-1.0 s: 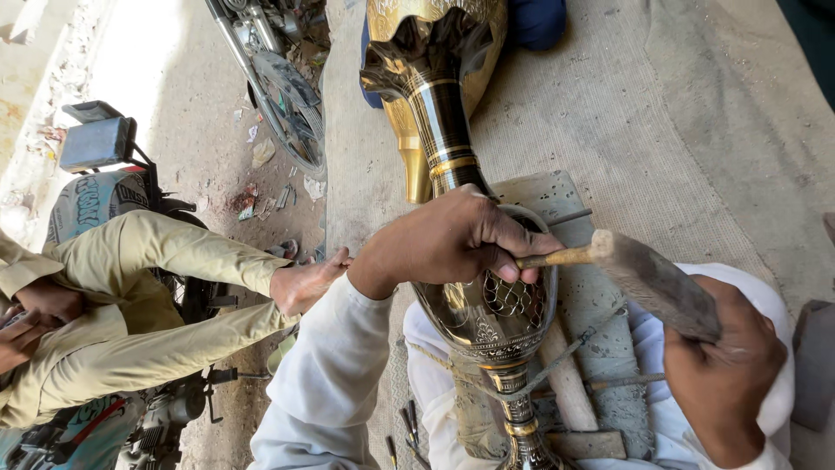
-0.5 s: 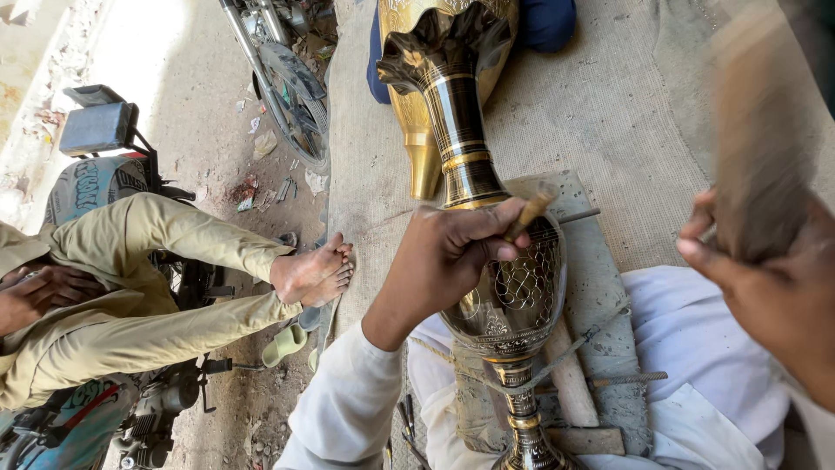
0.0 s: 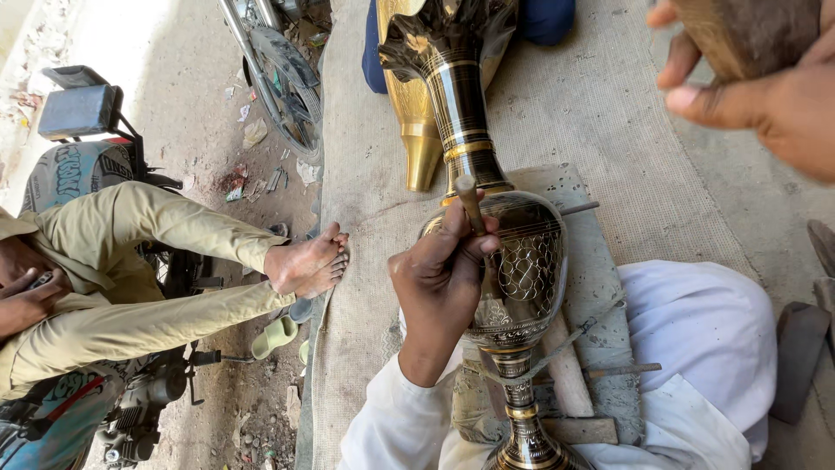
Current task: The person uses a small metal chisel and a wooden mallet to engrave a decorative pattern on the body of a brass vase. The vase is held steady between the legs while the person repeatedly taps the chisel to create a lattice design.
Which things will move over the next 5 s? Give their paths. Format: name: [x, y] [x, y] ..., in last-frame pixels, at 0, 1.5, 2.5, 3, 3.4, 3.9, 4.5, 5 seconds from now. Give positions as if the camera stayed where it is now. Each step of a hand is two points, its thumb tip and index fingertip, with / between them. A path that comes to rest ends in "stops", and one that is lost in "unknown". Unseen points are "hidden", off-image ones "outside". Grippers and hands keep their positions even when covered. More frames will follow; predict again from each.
small metal chisel: [472, 211] [549, 228] [536, 225] [466, 220] [439, 246] [514, 209] [550, 241] [566, 275]
flat wooden mallet stick: [746, 33] [778, 154] [714, 184] [581, 136] [474, 140] [597, 185] [654, 239] [776, 299]
left hand: [482, 228]/[478, 200] [520, 255]/[548, 214] [511, 249]/[537, 212] [484, 240]/[476, 205] [473, 249]/[445, 222] [502, 239]/[512, 197] [515, 254]/[552, 231] [505, 282]/[565, 264]
right hand: [661, 98]/[647, 37] [676, 252]/[698, 215] [700, 254]/[706, 219] [699, 130]/[626, 107] [667, 150]/[596, 116] [671, 215]/[649, 167] [689, 260]/[706, 233] [688, 302]/[703, 303]

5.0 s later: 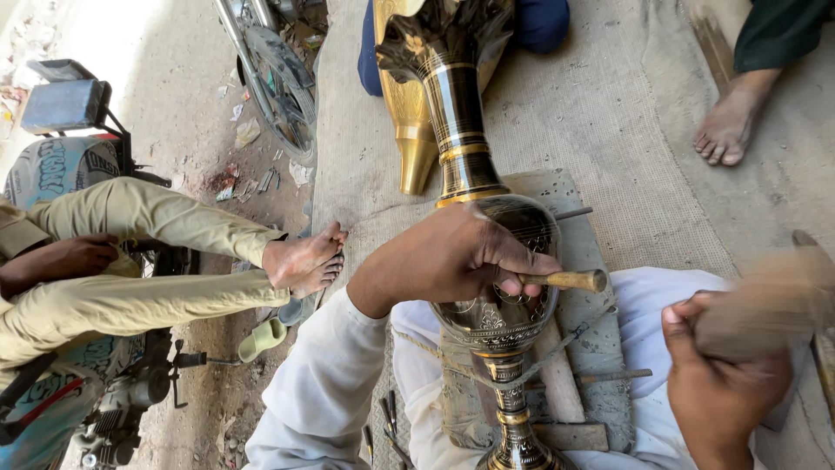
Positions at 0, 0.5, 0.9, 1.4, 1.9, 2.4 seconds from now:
small metal chisel: [558, 279] [495, 226] [458, 244] [499, 226] [506, 226] [548, 255]
flat wooden mallet stick: [763, 307] [626, 167] [517, 176] [575, 187] [602, 153] [795, 205]
left hand: [498, 286]/[558, 268] [490, 246]/[502, 217] [475, 258]/[462, 229] [493, 252]/[497, 210] [498, 249]/[506, 215] [495, 276]/[544, 237]
right hand: [678, 309]/[692, 310] [692, 192]/[659, 154] [640, 156]/[579, 125] [674, 185]/[637, 148] [654, 190]/[632, 155] [687, 261]/[704, 241]

